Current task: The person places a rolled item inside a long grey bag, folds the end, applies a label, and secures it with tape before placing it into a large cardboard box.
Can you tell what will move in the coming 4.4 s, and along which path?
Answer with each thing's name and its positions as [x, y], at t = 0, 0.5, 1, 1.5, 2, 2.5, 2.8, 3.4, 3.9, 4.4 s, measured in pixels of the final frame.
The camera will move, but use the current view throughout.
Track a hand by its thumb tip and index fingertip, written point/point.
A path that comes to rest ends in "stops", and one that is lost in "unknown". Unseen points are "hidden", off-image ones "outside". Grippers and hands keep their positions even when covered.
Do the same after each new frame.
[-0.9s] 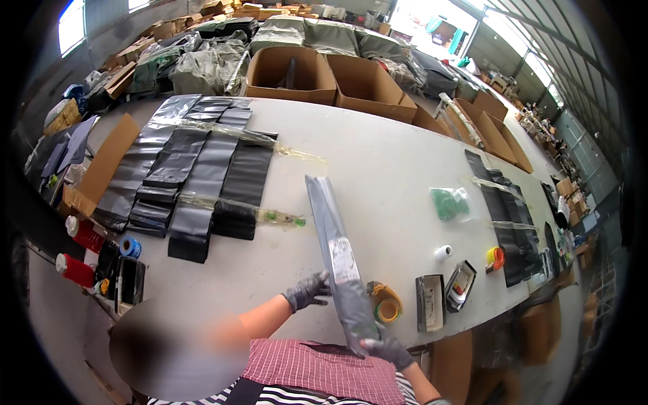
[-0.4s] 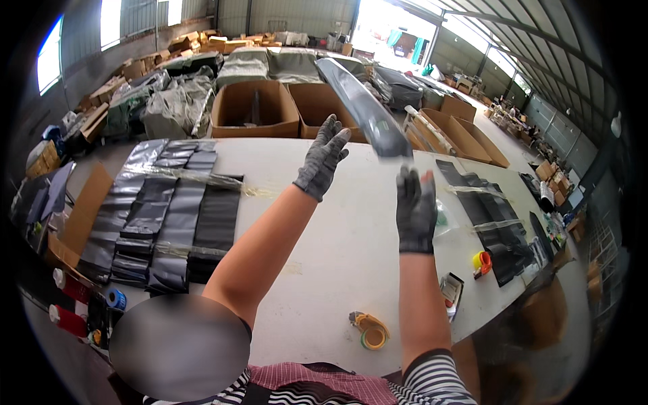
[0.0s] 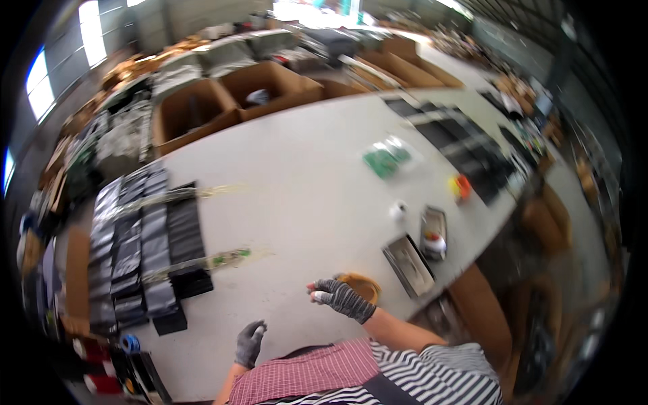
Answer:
white patterned rolled mat in plastic wrap: hidden [449, 333] [449, 333] [449, 333] [447, 335] [438, 338] [435, 336] [420, 347] [415, 361] [412, 366]
left hand: [262, 329]/[264, 324] [334, 335]/[338, 329] [398, 337]/[406, 334] [390, 338]/[395, 335] [379, 338]/[384, 336] [380, 342]/[386, 340] [382, 341]/[388, 339] stops
right hand: [314, 295]/[309, 288] [387, 349]/[385, 353] [394, 378]/[397, 381] [413, 344]/[414, 344] [434, 323]/[437, 320] [430, 339]/[425, 334] [423, 336]/[415, 334] [397, 347]/[403, 334] [386, 363]/[391, 361] [390, 366]/[392, 370]

